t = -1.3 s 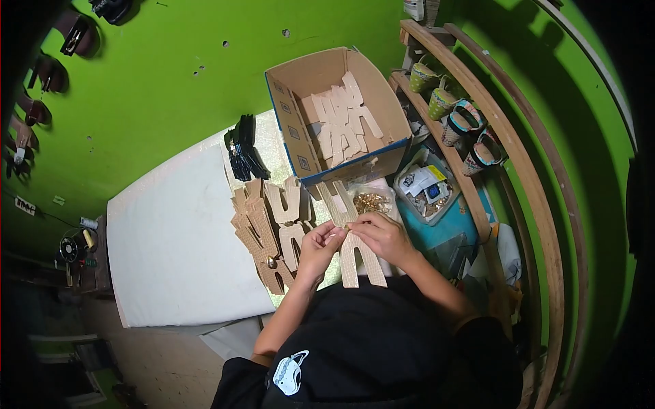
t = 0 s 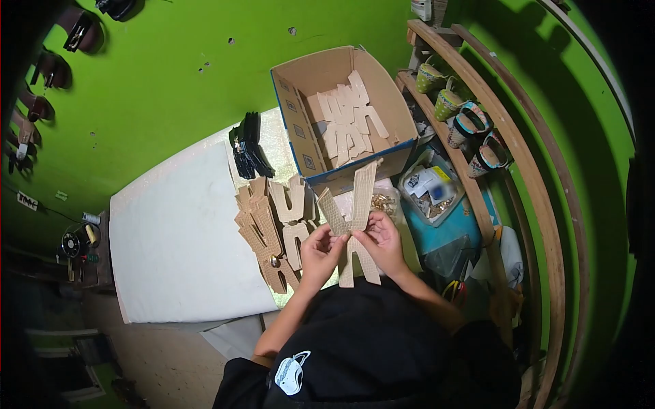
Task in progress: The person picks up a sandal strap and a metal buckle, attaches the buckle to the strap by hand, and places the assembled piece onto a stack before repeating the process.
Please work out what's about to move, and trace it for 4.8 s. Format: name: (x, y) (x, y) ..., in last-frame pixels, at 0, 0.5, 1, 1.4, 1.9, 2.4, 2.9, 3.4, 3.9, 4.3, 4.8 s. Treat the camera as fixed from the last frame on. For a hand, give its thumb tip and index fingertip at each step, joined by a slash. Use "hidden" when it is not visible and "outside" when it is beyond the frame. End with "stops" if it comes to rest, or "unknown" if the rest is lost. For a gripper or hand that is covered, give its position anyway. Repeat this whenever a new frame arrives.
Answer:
beige H-shaped sandal strap: (350, 234) (294, 230) (291, 216) stops
small gold metal buckle: (348, 234) (293, 233) (290, 217) (288, 220) hidden hidden hidden hidden hidden hidden (284, 218)
beige H-shaped sandal strap: hidden hidden hidden hidden hidden hidden (348, 145) (340, 110) (362, 94) (353, 127) (337, 215)
left hand: (346, 236)/(342, 231) (288, 237)/(276, 229) (285, 222)/(274, 209) (280, 224)/(268, 212) (317, 150)/(314, 137) (339, 136)/(337, 119) (346, 143)/(342, 141) (333, 107)/(330, 105) (353, 96)/(354, 82) (342, 125)/(341, 128) (330, 217)/(329, 215)
right hand: (357, 233)/(363, 219) (295, 235)/(298, 207) (294, 224)/(296, 192) (299, 227)/(295, 205) (341, 138)/(338, 134) (356, 140)/(358, 141) (356, 140)/(360, 142) (347, 107)/(351, 110) (376, 74)/(366, 71) (413, 94)/(414, 73) (378, 227)/(378, 223)

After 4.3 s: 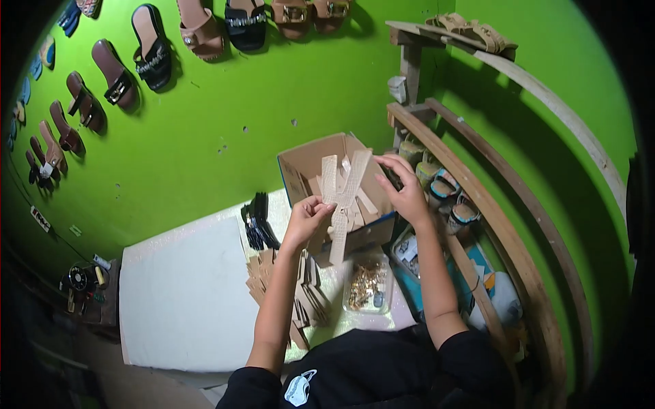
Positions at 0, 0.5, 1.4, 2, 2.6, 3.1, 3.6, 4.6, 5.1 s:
beige H-shaped sandal strap: (341, 206) (333, 276) (327, 296) (333, 296) (336, 295) (333, 292) (335, 290) (338, 291) (342, 283)
left hand: (332, 205)/(332, 207) (328, 278)/(326, 277) (323, 299)/(319, 300) (330, 300)/(329, 295) (331, 297)/(330, 297) (330, 295)/(330, 293) (332, 294)/(331, 291) (334, 295)/(334, 292) (336, 288)/(340, 287)
right hand: (379, 177)/(379, 161) (368, 284)/(368, 282) (363, 293)/(361, 294) (358, 305)/(357, 302) (359, 303)/(356, 297) (358, 301)/(358, 299) (358, 302)/(360, 299) (360, 296)/(361, 290) (364, 282)/(360, 275)

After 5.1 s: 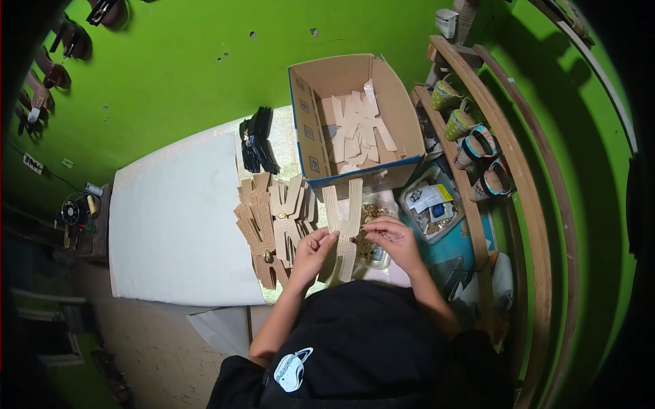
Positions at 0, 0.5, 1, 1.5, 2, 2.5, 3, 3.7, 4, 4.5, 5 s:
beige H-shaped sandal strap: (343, 232) (346, 235) (347, 238) (345, 238) (344, 238) (345, 238) (347, 240) stops
small gold metal buckle: (362, 231) (348, 237) (348, 236) (345, 238) (348, 241) (351, 239) (351, 241) (353, 244) stops
left hand: (335, 236)/(341, 236) (340, 239)/(346, 235) (344, 244)/(350, 236) (341, 241)/(345, 235) (341, 243)/(343, 237) (341, 243)/(344, 236) (345, 245)/(346, 238) (349, 253)/(346, 235) (350, 253)/(347, 237) (342, 247)/(345, 242) (342, 244)/(345, 243)
right hand: (370, 237)/(367, 228) (356, 244)/(354, 235) (354, 246)/(350, 229) (354, 247)/(347, 235) (355, 246)/(351, 237) (358, 244)/(356, 235) (358, 245)/(358, 238) (361, 250)/(360, 240) (361, 251)/(360, 240) (360, 251)/(359, 243) (356, 254)/(356, 244)

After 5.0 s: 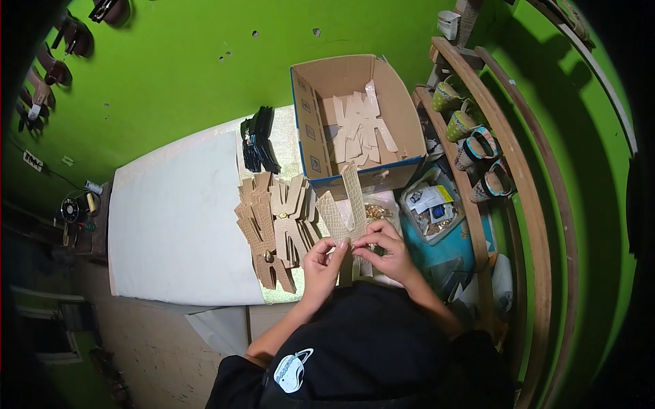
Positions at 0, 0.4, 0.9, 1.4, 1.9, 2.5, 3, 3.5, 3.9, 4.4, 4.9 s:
beige H-shaped sandal strap: (348, 243) (348, 242) (348, 242) (351, 247) (347, 247) (355, 247) (361, 249) (360, 255) (360, 257) (327, 248) (280, 231)
small gold metal buckle: (350, 245) (349, 244) (349, 244) (351, 250) (346, 250) hidden hidden hidden hidden hidden (283, 231)
left hand: (343, 244)/(347, 243) (343, 245)/(346, 245) (345, 244)/(347, 246) (345, 248)/(348, 247) (342, 246)/(343, 249) (345, 250)/(346, 247) (352, 269)/(353, 254) (353, 274)/(359, 266) (356, 278)/(361, 271) (328, 254)/(324, 245) (279, 233)/(279, 227)
right hand: (357, 254)/(358, 243) (356, 254)/(357, 244) (357, 254)/(358, 245) (359, 255)/(362, 231) (355, 254)/(356, 248) (355, 255)/(360, 253) (365, 248)/(371, 244) (367, 257)/(373, 251) (367, 260)/(374, 255) (333, 253)/(334, 244) (288, 234)/(290, 234)

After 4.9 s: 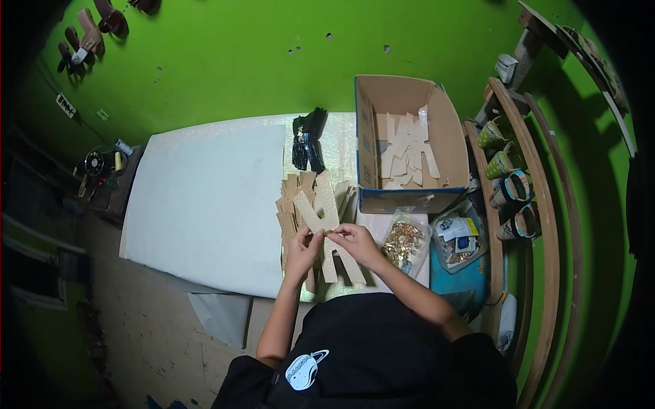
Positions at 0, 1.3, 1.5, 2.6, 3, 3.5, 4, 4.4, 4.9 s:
beige H-shaped sandal strap: (327, 231) (327, 216) (327, 216) (334, 221) stops
small gold metal buckle: (326, 232) (325, 216) (323, 215) hidden hidden hidden hidden (330, 220) (330, 220)
beige H-shaped sandal strap: hidden hidden hidden (418, 139) (416, 146) (420, 120) (431, 129) (393, 211) (374, 229)
left hand: (323, 233)/(323, 227) (317, 228)/(310, 210) (316, 228)/(310, 210) (401, 142)/(402, 129) (410, 152)/(407, 143) (413, 115)/(412, 125) (420, 124)/(421, 127) (384, 211)/(384, 208) (365, 231)/(364, 230)
right hand: (331, 236)/(332, 237) (332, 227)/(339, 207) (335, 227)/(341, 206) (428, 151)/(427, 149) (423, 150)/(423, 149) (423, 125)/(423, 120) (441, 143)/(435, 135) (416, 231)/(412, 227) (389, 267)/(389, 265)

